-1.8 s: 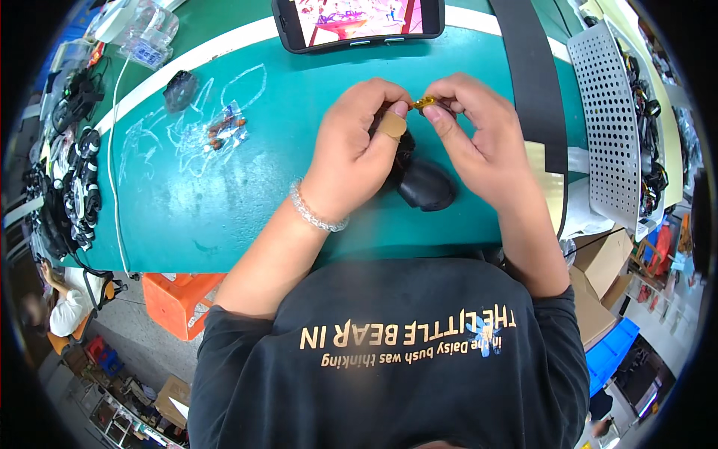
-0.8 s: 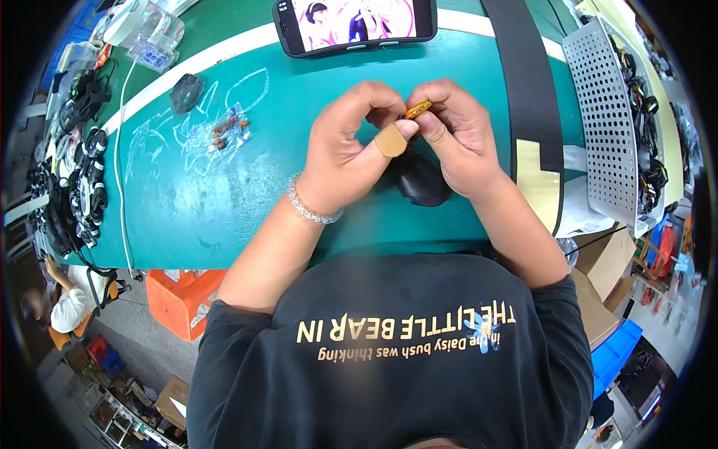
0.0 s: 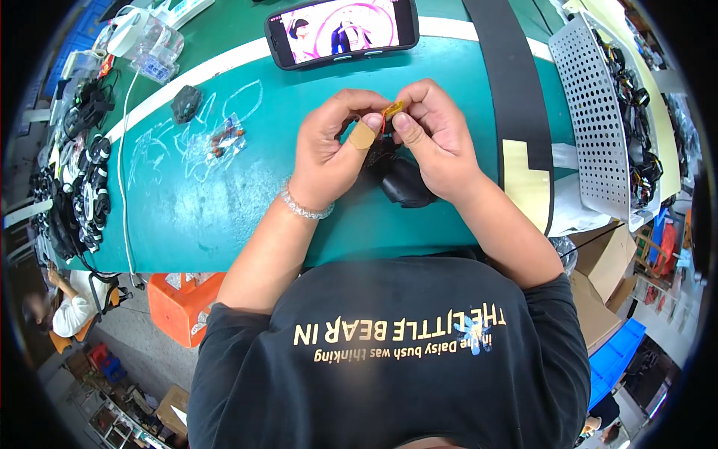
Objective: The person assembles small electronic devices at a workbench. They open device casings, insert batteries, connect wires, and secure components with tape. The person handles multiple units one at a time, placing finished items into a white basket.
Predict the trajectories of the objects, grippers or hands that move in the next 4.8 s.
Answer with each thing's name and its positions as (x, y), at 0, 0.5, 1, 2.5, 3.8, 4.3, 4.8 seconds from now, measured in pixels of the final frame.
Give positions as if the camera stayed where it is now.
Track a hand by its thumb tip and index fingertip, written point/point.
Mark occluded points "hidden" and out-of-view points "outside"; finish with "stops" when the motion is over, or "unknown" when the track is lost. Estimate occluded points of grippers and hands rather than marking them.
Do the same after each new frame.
black device casing with wired battery: (396, 166) (396, 168) (385, 167) (385, 127) (393, 133) (386, 131) (385, 127)
left hand: (380, 118)/(384, 107) (388, 124)/(383, 110) (382, 117)/(374, 115) (383, 120)/(365, 95) (390, 126)/(376, 105) stops
right hand: (393, 117)/(395, 111) (390, 122)/(394, 120) (383, 133)/(379, 108) (400, 106)/(407, 97) (401, 109)/(404, 100) (396, 98)/(408, 101) (386, 101)/(389, 102)

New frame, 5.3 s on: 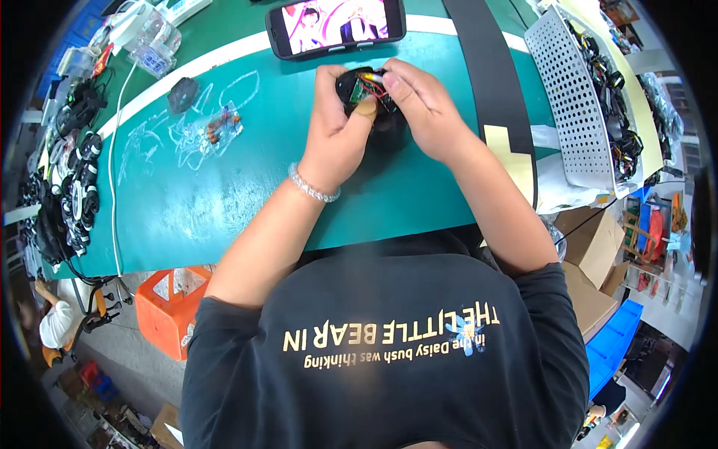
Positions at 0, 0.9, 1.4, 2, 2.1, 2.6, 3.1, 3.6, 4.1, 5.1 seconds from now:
black device casing with wired battery: (371, 101) (521, 63) (604, 77) hidden hidden hidden hidden hidden hidden hidden
black device casing with wired battery: hidden outside outside outside outside outside outside (453, 66) (402, 128) (387, 99)
left hand: (373, 100)/(356, 79) (392, 127)/(379, 95) (387, 111)/(383, 97) (396, 125)/(391, 119) (410, 124)/(405, 118) (411, 128)/(405, 127) (415, 132)/(413, 129) (349, 75)/(380, 82) (408, 107)/(413, 104) (387, 88)/(395, 77)
right hand: (384, 77)/(389, 95) (542, 48)/(523, 32) (603, 87)/(609, 84) (529, 337)/(504, 358) (612, 343)/(617, 365) outside outside (491, 40)/(445, 29) (412, 93)/(422, 115) (405, 143)/(408, 128)

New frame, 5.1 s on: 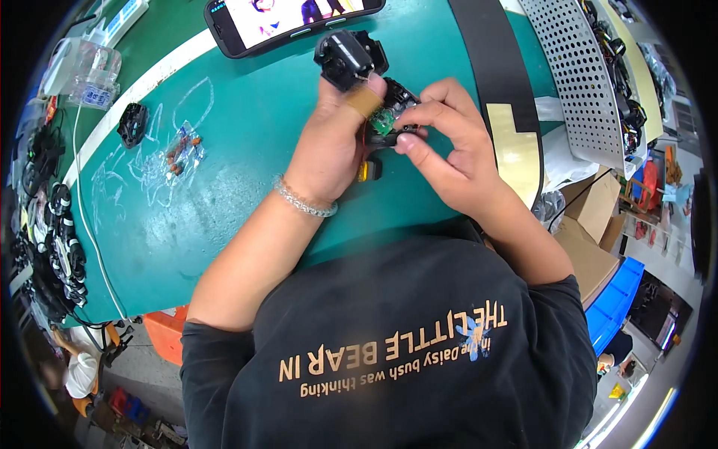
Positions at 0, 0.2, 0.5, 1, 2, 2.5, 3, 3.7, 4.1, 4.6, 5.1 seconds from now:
black device casing with wired battery: (372, 92) (382, 84) (391, 88) (386, 90) (375, 84) (373, 85) (376, 87) (377, 88) (371, 86) (382, 92) (408, 105)
left hand: (372, 78)/(378, 59) (392, 120)/(381, 64) (392, 117)/(376, 61) (394, 112)/(371, 54) (383, 110)/(361, 57) (382, 112)/(362, 58) (382, 116)/(367, 64) (385, 126)/(379, 91) (382, 123)/(368, 87) (385, 132)/(382, 88) (402, 147)/(410, 104)
right hand: (400, 143)/(403, 125) (422, 126)/(411, 118) (441, 107)/(423, 97) (441, 98)/(434, 80) (413, 102)/(418, 91) (400, 71)/(402, 69) (398, 75)/(396, 69) (411, 90)/(405, 88) (405, 90)/(413, 83) (413, 91)/(407, 90) (441, 115)/(437, 115)

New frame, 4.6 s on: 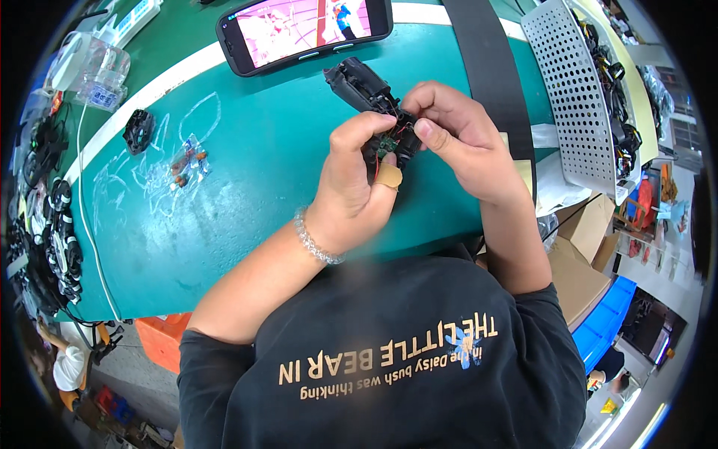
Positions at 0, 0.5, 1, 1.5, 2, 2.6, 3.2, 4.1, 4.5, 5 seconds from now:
black device casing with wired battery: (384, 121) (408, 135) (368, 113) (363, 114) (372, 115) (373, 128) (405, 136) (399, 133) (382, 136) (386, 147)
left hand: (385, 159)/(384, 120) (399, 175)/(409, 137) (378, 142)/(357, 91) (371, 142)/(355, 93) (385, 150)/(366, 109) (389, 165)/(368, 136) (404, 177)/(399, 119) (380, 137)/(369, 98) (392, 148)/(391, 118) (393, 148)/(378, 107)
right hand: (413, 123)/(408, 121) (438, 148)/(434, 147) (382, 114)/(399, 103) (378, 116)/(398, 109) (406, 113)/(396, 112) (414, 130)/(400, 133) (402, 82)/(365, 81) (415, 157)/(422, 132) (402, 170)/(392, 162) (418, 154)/(397, 154)

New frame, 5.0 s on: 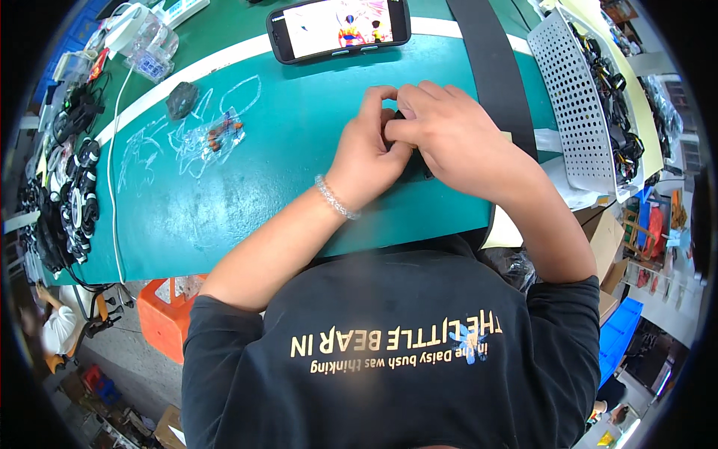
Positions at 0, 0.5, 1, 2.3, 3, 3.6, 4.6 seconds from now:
black device casing with wired battery: (402, 132) (431, 150) (425, 134) (430, 151) (419, 145) (421, 149) (417, 154)
left hand: (408, 136)/(396, 99) (384, 120)/(367, 75) (391, 117)/(375, 95) (401, 120)/(402, 115) (406, 124)/(402, 120) (401, 118)/(395, 115) (393, 125)/(393, 110)
right hand: (428, 138)/(410, 136) (413, 103)/(417, 101) (407, 127)/(406, 103) (428, 112)/(413, 107) (433, 111)/(432, 101) (415, 112)/(412, 104) (404, 130)/(398, 107)

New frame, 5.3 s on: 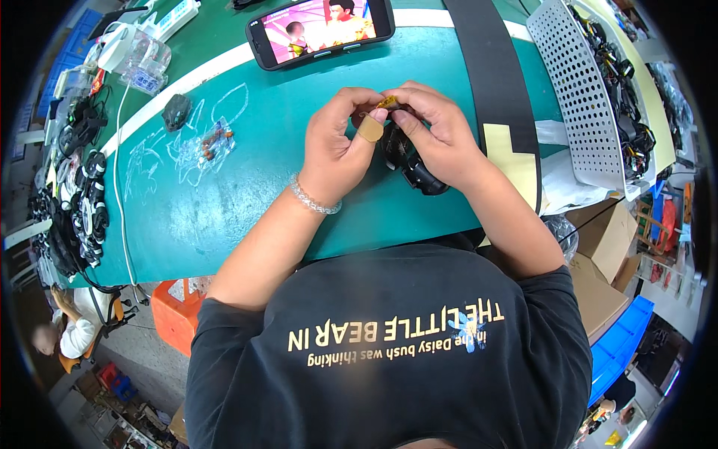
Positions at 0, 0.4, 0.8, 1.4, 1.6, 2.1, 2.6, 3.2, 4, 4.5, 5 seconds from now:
black device casing with wired battery: (406, 155) (407, 156) (405, 145) (389, 115) (390, 115) (392, 117) (389, 118) (375, 115) (589, 60) (596, 34) hidden
left hand: (385, 112)/(379, 103) (384, 115)/(375, 101) (396, 133)/(388, 115) (381, 114)/(367, 111) (382, 116)/(368, 111) (384, 118)/(373, 111) (376, 109)/(367, 107) (363, 104)/(367, 98) (381, 135)/(380, 119) (393, 139)/(392, 128) (405, 144)/(401, 140)
right hand: (395, 113)/(380, 104) (389, 113)/(384, 104) (405, 100)/(403, 90) (395, 110)/(405, 103) (399, 111)/(407, 103) (402, 112)/(410, 107) (395, 95)/(403, 87) (380, 86)/(391, 86) (587, 30)/(577, 26) (597, 31)/(599, 27) unknown

